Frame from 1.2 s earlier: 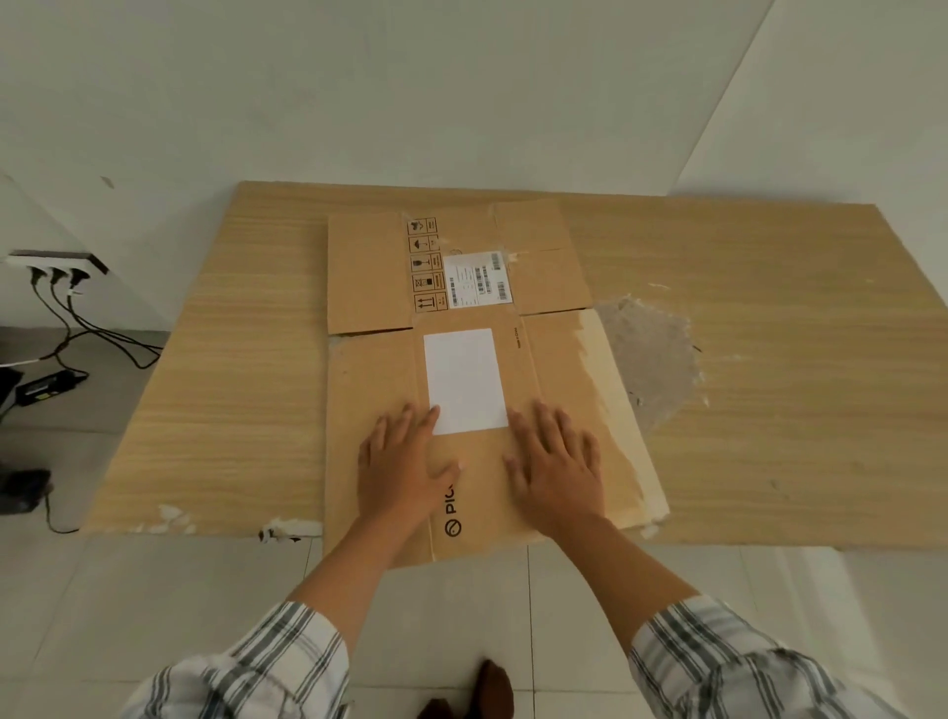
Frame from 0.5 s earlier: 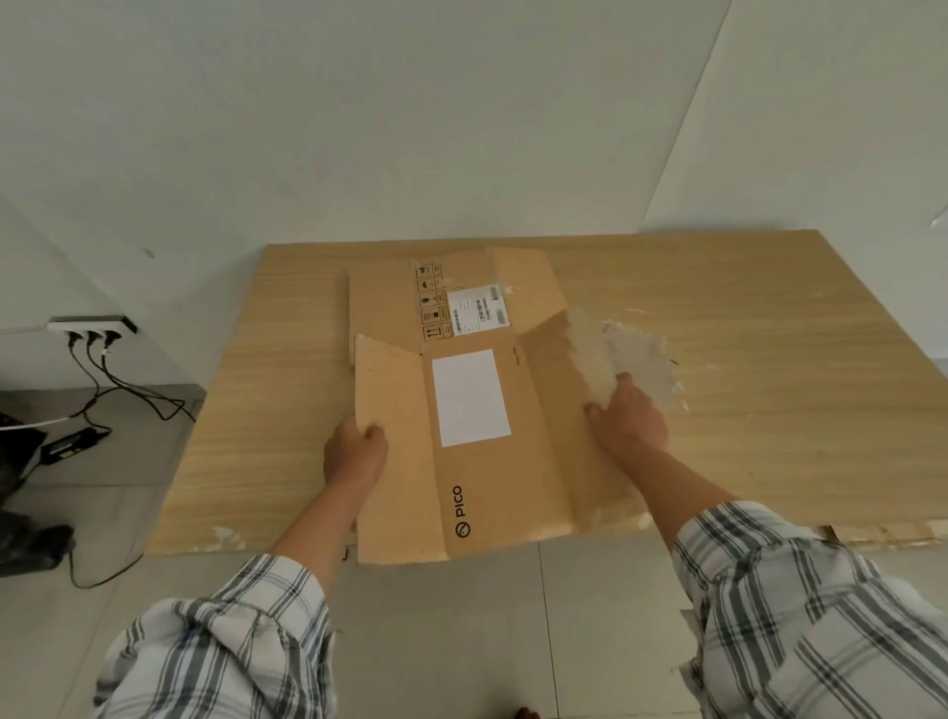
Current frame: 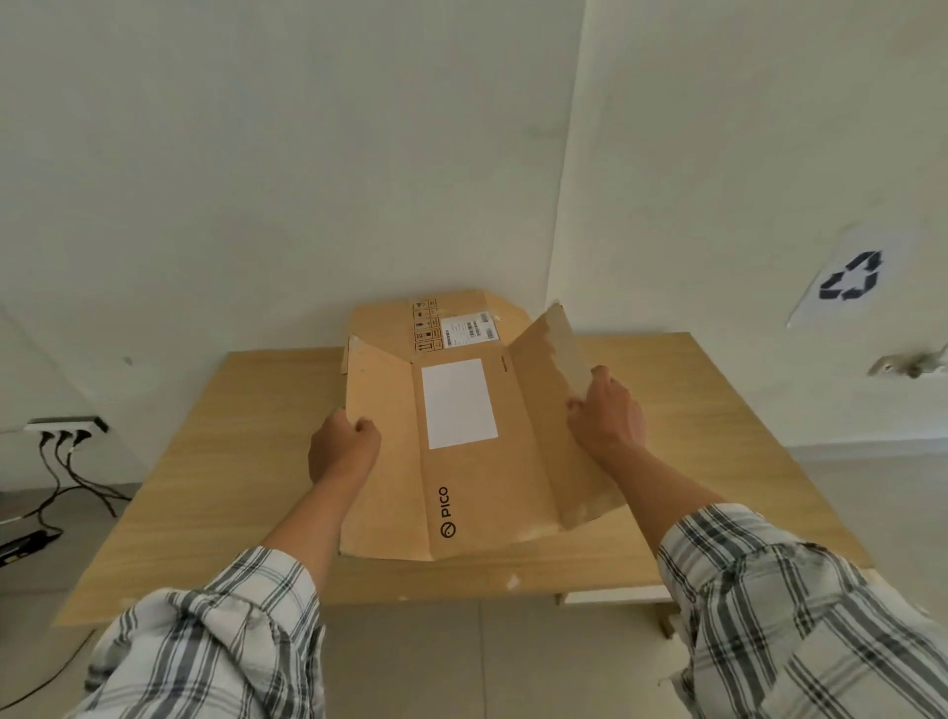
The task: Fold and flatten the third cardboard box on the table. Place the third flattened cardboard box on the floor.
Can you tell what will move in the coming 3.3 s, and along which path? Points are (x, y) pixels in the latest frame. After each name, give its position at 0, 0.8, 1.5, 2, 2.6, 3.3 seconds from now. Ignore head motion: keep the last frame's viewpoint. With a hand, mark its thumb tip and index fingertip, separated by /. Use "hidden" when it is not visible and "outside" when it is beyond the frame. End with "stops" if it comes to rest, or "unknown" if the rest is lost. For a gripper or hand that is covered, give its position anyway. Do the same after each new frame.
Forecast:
flattened brown PICO cardboard box: (461, 397) (941, 318) outside (916, 482) (817, 547) (809, 549)
left hand: (361, 421)/(356, 426) (812, 327)/(789, 333) outside/(942, 387) (871, 494)/(866, 496) (783, 565)/(778, 565) (856, 646)/(821, 582)
right hand: (574, 396)/(593, 380) outside outside outside (880, 559)/(877, 549) (866, 641)/(832, 582)

